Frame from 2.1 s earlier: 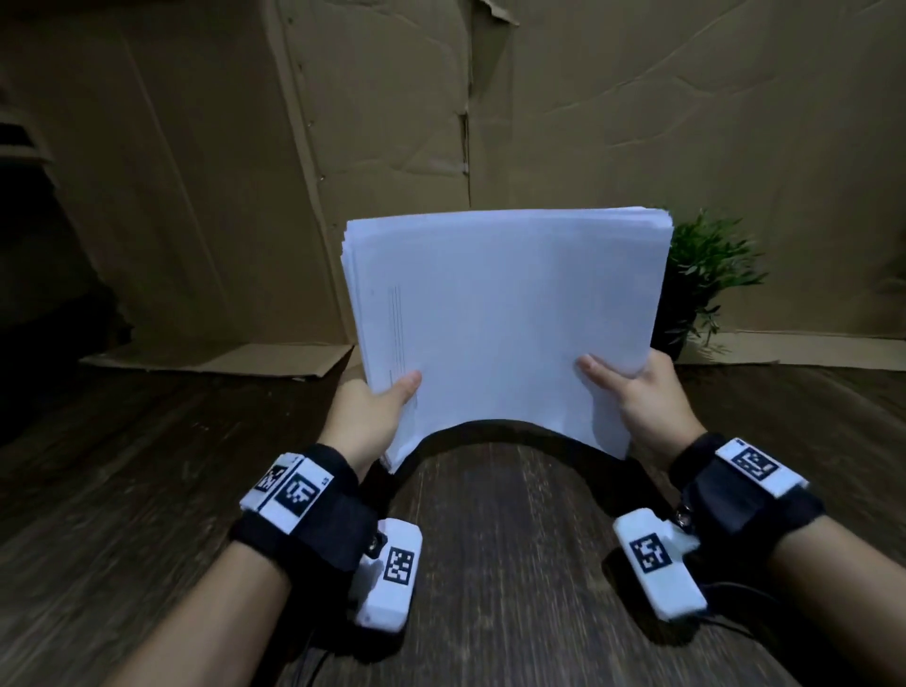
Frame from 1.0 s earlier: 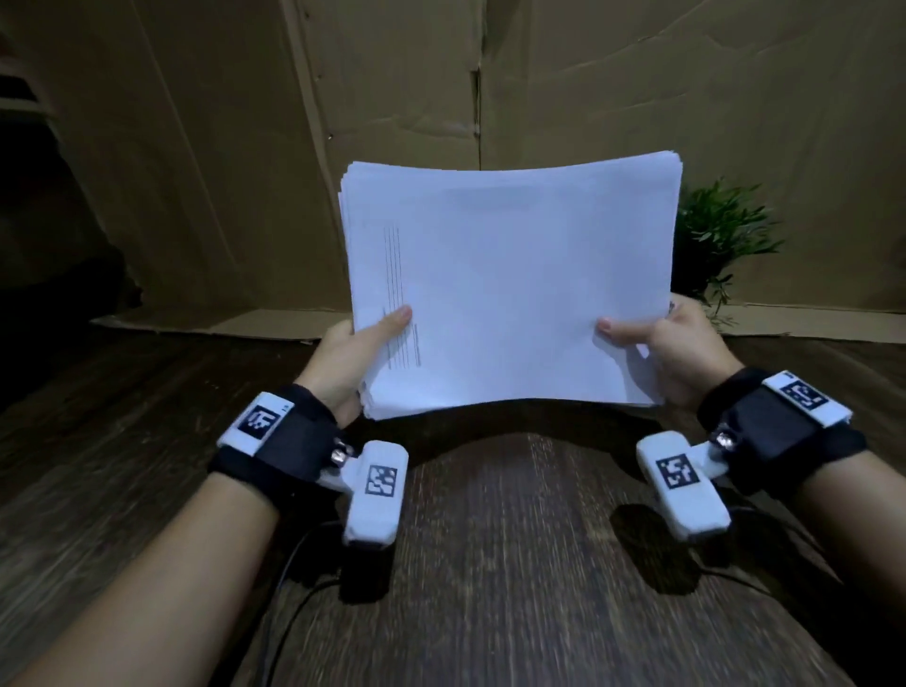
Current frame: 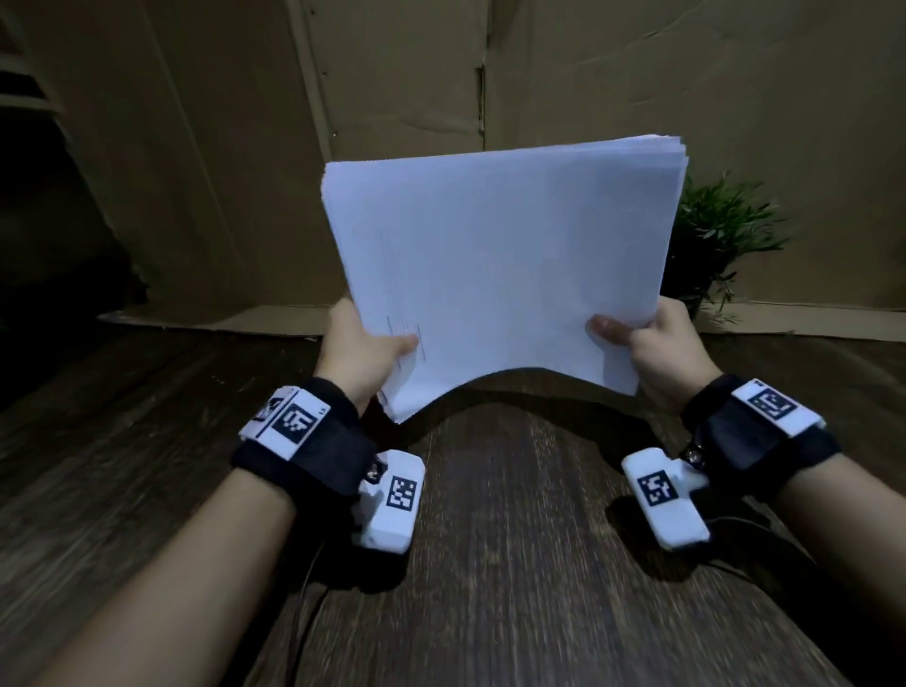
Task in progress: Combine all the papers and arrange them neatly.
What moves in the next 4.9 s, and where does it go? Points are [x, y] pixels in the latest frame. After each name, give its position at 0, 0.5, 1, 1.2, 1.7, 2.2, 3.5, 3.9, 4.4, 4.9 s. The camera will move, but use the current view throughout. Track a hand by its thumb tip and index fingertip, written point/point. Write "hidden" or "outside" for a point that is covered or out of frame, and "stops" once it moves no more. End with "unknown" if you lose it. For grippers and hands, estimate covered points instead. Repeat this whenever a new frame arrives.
stack of white papers: [505, 266] [510, 313] [508, 319] [507, 324] [512, 329] [529, 279] [519, 317] [510, 321] [510, 328] [512, 339]
left hand: [415, 338]/[398, 302] [407, 330]/[392, 300] [391, 281]/[380, 276] [390, 283]/[380, 279] [394, 274]/[373, 273] [419, 228]/[404, 219] [431, 315]/[421, 286] [434, 306]/[430, 291] [439, 313]/[431, 285] [445, 320]/[434, 294]
right hand: [593, 320]/[592, 294] [594, 327]/[598, 299] [604, 304]/[605, 283] [599, 304]/[605, 283] [605, 292]/[612, 272] [623, 251]/[639, 231] [604, 269]/[647, 246] [484, 291]/[491, 195] [453, 291]/[475, 240] [394, 298]/[415, 256]

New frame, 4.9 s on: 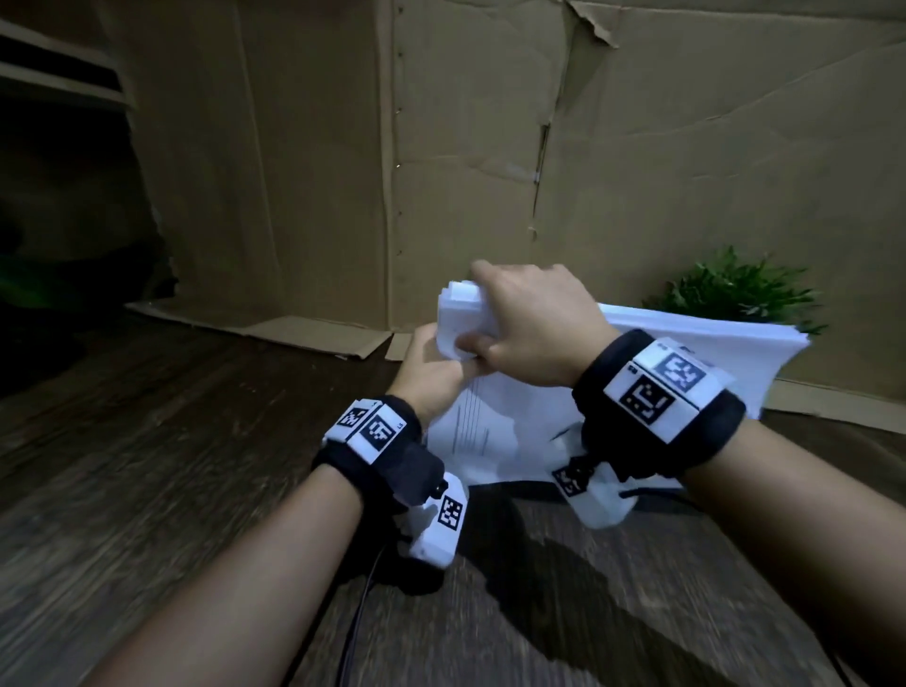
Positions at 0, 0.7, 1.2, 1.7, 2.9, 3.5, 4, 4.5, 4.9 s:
stack of white papers: [578, 394] [560, 378] [534, 357] [581, 284] [612, 292] [591, 303] [593, 324] [598, 311] [596, 319]
left hand: [509, 365]/[501, 337] [488, 360]/[475, 329] [473, 363]/[468, 343] [449, 283]/[367, 228] [522, 316]/[518, 274] [513, 301]/[495, 269] [531, 284]/[489, 233] [519, 261]/[487, 214] [513, 252]/[508, 215]
right hand: [465, 337]/[492, 299] [507, 308]/[525, 286] [487, 300]/[482, 259] [632, 245]/[637, 230] [659, 302]/[681, 274] [659, 303]/[664, 273] [676, 281]/[687, 249] [688, 265]/[713, 220] [697, 261]/[708, 221]

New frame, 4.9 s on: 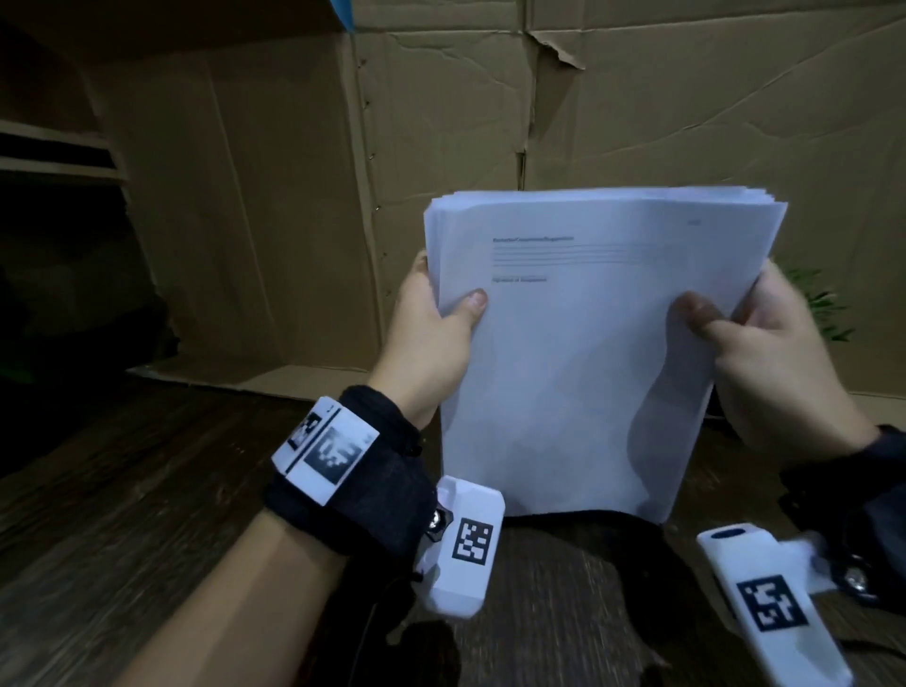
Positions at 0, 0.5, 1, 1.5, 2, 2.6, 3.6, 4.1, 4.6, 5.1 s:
stack of white papers: [578, 354] [593, 363] [596, 364] [557, 354] [555, 359] [553, 366] [565, 376] [563, 377] [561, 370] [568, 373]
left hand: [479, 291]/[471, 252] [535, 343]/[500, 281] [519, 366]/[501, 331] [516, 340]/[470, 304] [516, 341]/[467, 295] [485, 357]/[481, 342] [579, 259]/[559, 115] [530, 257]/[507, 205] [498, 322]/[444, 288] [469, 288]/[467, 288]
right hand: [680, 282]/[688, 237] [667, 309]/[674, 270] [658, 330]/[656, 296] [645, 336]/[650, 316] [636, 339]/[648, 302] [631, 364]/[621, 340] [628, 376]/[624, 352] [621, 385]/[604, 365] [641, 376]/[615, 357] [673, 311]/[677, 292]

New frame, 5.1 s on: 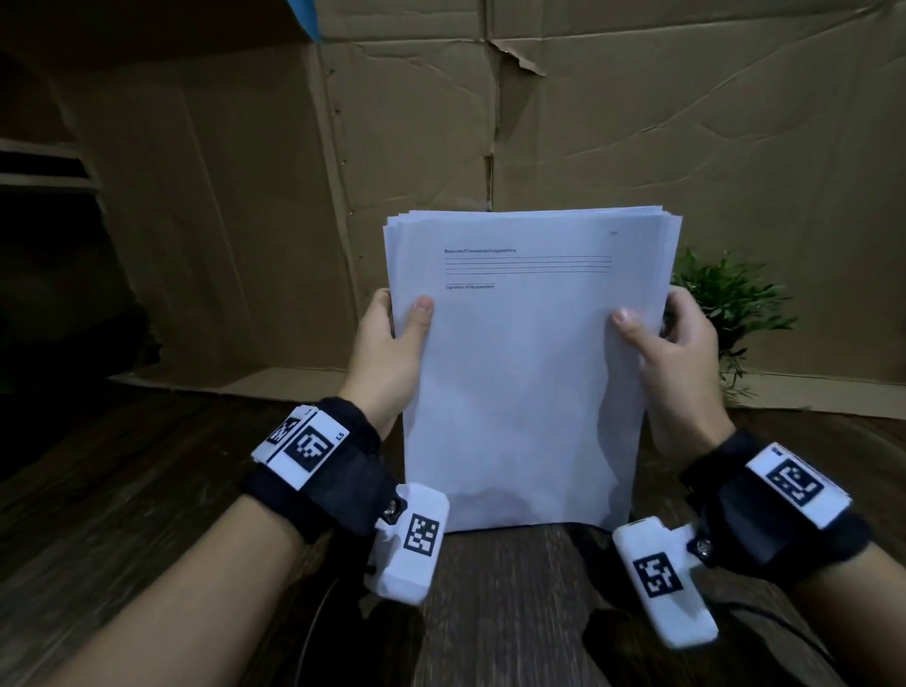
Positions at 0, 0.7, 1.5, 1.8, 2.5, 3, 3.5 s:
stack of white papers: [525, 368] [528, 369] [508, 376] [504, 378] [514, 462] [517, 480] [513, 479]
left hand: [430, 293]/[429, 292] [441, 340]/[442, 326] [448, 438]/[442, 403] [431, 399]/[432, 376] [471, 478]/[428, 439] [475, 472]/[444, 434] [489, 487]/[458, 460]
right hand: [617, 309]/[621, 291] [613, 319]/[611, 288] [566, 430]/[563, 414] [558, 418]/[547, 402] [566, 503]/[563, 490] [587, 485]/[613, 498] [548, 496]/[567, 496]

